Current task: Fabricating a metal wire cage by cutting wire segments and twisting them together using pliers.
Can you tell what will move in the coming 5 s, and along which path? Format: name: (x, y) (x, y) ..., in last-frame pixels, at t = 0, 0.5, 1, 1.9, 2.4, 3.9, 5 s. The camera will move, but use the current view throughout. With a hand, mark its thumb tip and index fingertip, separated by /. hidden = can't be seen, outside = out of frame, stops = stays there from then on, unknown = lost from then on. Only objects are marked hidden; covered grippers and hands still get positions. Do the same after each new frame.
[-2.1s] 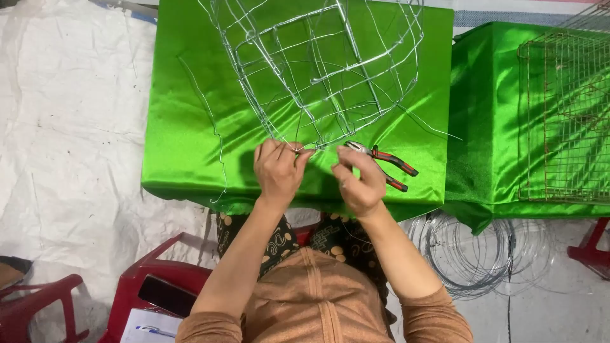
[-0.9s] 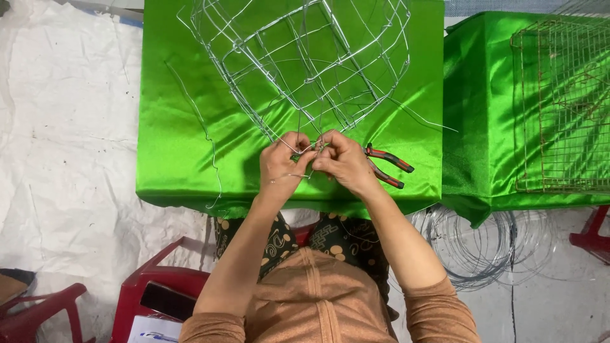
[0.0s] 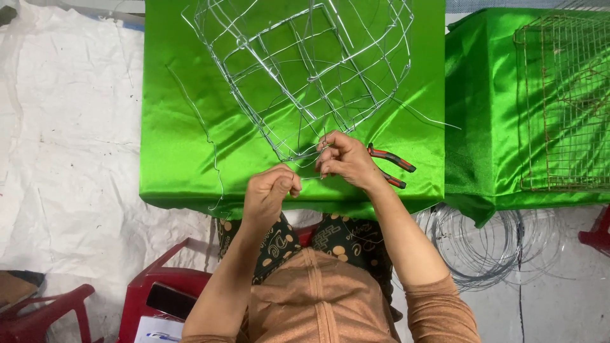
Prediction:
thin binding wire: (307, 175) (310, 164) (308, 163) (314, 152) (315, 139) (330, 136) (336, 145)
left hand: (290, 178)/(300, 191) (299, 159)/(303, 172) (300, 159)/(300, 158) (316, 153)/(314, 138) (315, 143)/(314, 145) (328, 147)/(319, 128) (331, 145)/(327, 138)
right hand: (318, 171)/(315, 148) (316, 168)/(318, 148) (318, 163)/(317, 148) (325, 131)/(333, 139) (325, 141)/(322, 126) (333, 135)/(327, 123) (347, 147)/(346, 146)

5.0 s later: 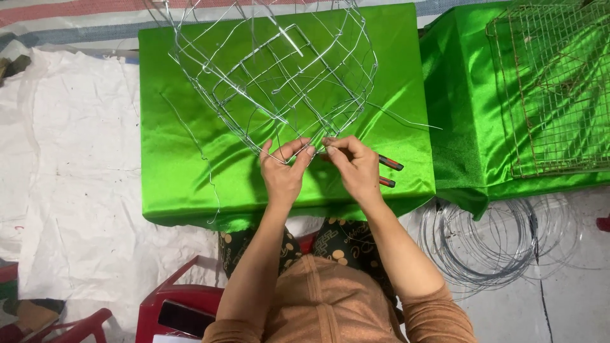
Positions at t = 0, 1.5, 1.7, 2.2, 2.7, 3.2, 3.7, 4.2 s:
thin binding wire: (317, 149) (300, 188) (302, 179) (313, 159) (313, 175) (316, 156) (306, 157) (286, 175)
left hand: (313, 149)/(309, 142) (299, 167)/(302, 168) (312, 176)/(302, 168) (307, 166)/(303, 150) (304, 164)/(311, 157) (315, 161)/(309, 135) (310, 160)/(304, 147) (284, 179)/(278, 174)
right hand: (328, 149)/(327, 148) (297, 205)/(294, 206) (305, 185)/(304, 186) (324, 164)/(325, 152) (319, 167)/(324, 163) (316, 154)/(325, 147) (316, 152)/(316, 150) (315, 152)/(313, 155)

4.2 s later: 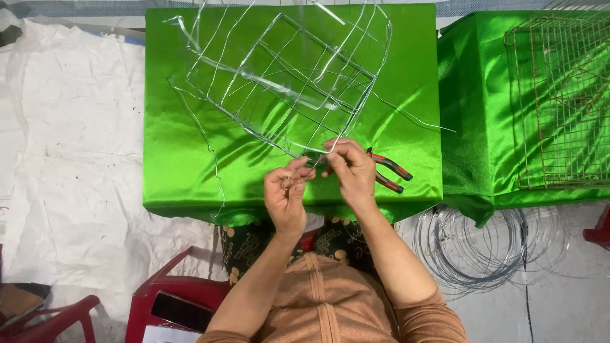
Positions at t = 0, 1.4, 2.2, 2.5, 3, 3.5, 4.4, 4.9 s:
silver wire cage frame: (289, 74) (301, 70) (302, 66) (303, 66) (300, 69) (302, 69) (304, 64) (303, 63)
thin binding wire: (300, 175) (320, 127) (316, 124) (316, 120) (318, 129) (314, 123) (337, 141) (334, 140)
left hand: (298, 179)/(291, 173) (326, 134)/(325, 116) (336, 152)/(328, 135) (332, 153)/(328, 134) (331, 157)/(331, 140) (336, 156)/(334, 151) (333, 152)/(327, 117) (330, 149)/(330, 149)
right hand: (329, 154)/(326, 156) (331, 153)/(330, 154) (357, 142)/(330, 127) (348, 145)/(331, 128) (356, 143)/(349, 132) (343, 121)/(325, 112) (337, 134)/(331, 116) (341, 126)/(322, 118)

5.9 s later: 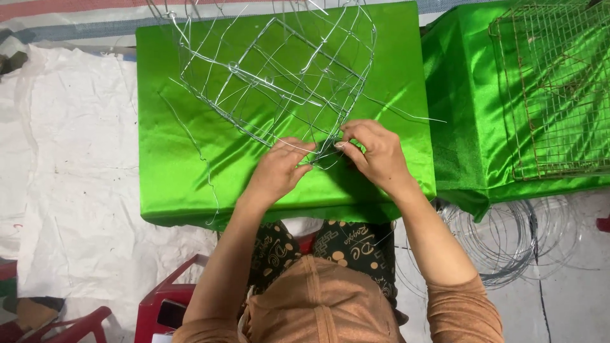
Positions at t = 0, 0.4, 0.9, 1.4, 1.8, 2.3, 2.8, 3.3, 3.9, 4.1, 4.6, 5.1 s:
silver wire cage frame: (279, 74) (280, 76) (280, 81) (277, 78) (266, 72) (266, 70) (267, 72) (273, 70) (269, 89) (273, 90) (281, 85) (304, 78)
thin binding wire: (330, 162) (334, 164) (348, 148) (342, 140) (330, 146) (324, 154) (326, 158) (326, 168) (317, 171) (311, 174) (354, 140) (349, 162)
left hand: (311, 167)/(310, 155) (314, 165)/(313, 162) (317, 163)/(316, 154) (319, 162)/(320, 152) (317, 161)/(319, 143) (326, 160)/(322, 158) (324, 157)/(317, 160) (330, 149)/(324, 151) (278, 161)/(272, 144) (281, 154)/(275, 139) (270, 153)/(266, 150) (300, 136)/(303, 136)
right hand: (339, 144)/(345, 143) (347, 150)/(359, 151) (357, 131)/(366, 141) (346, 127)/(355, 129) (328, 150)/(334, 148) (318, 151)/(339, 151) (325, 153)/(345, 162) (334, 169)/(343, 183) (321, 167)/(344, 179) (322, 169)/(340, 184) (359, 132)/(391, 141) (364, 170)/(375, 176)

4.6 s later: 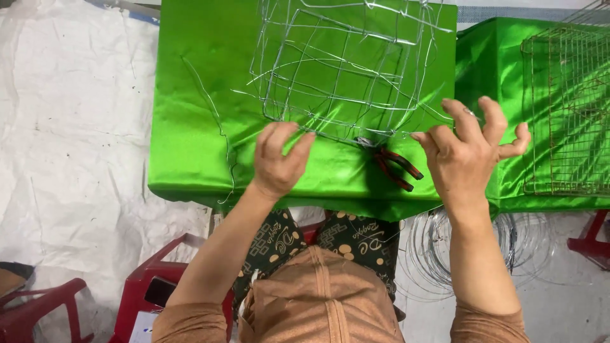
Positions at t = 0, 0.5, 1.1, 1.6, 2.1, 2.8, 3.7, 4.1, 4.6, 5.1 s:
silver wire cage frame: (338, 65) (352, 62) (359, 74) (351, 77) (349, 67) (364, 71) (355, 72) stops
thin binding wire: (398, 133) (379, 155) (363, 174) (351, 189) (362, 170) (371, 152) (345, 156) (338, 157) (337, 174) (340, 185)
left hand: (311, 135)/(310, 132) (338, 122)/(340, 123) (366, 152)/(364, 142) (361, 154)/(362, 147) (382, 154)/(365, 130) (370, 154)/(353, 142) (330, 152)/(324, 155) (340, 160)/(323, 161) (334, 161)/(340, 179) (331, 165)/(341, 165)
right hand: (407, 126)/(437, 140) (394, 165)/(404, 173) (338, 167)/(329, 170) (364, 156)/(360, 155) (379, 157)/(369, 148) (360, 163)/(400, 118) (349, 157)/(365, 141) (346, 160)/(360, 146) (350, 163)/(362, 163) (357, 155)/(366, 160)

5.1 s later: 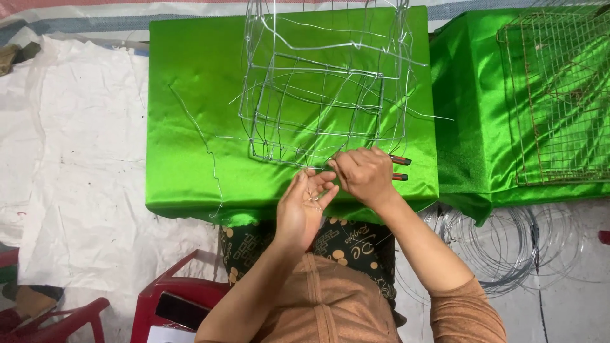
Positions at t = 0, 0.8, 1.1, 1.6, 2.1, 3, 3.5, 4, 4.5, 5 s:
thin binding wire: (314, 192) (324, 202) (315, 198) (322, 173) (324, 186) (312, 157) (316, 161) (317, 159) stops
left hand: (302, 174)/(313, 173) (321, 216)/(331, 201) (309, 209)/(316, 200) (322, 175)/(328, 172) (321, 186)/(327, 192) (310, 162)/(312, 167) (315, 168)/(322, 157) (317, 158)/(317, 165) (321, 173)/(322, 155) (318, 166)/(321, 161)
right hand: (332, 162)/(343, 166) (328, 166)/(334, 166) (330, 167)/(336, 164) (331, 169)/(340, 171) (333, 170)/(343, 172) (324, 174)/(340, 167) (328, 166)/(339, 167) (328, 167)/(339, 167) (335, 164)/(330, 158) (333, 167)/(329, 155)

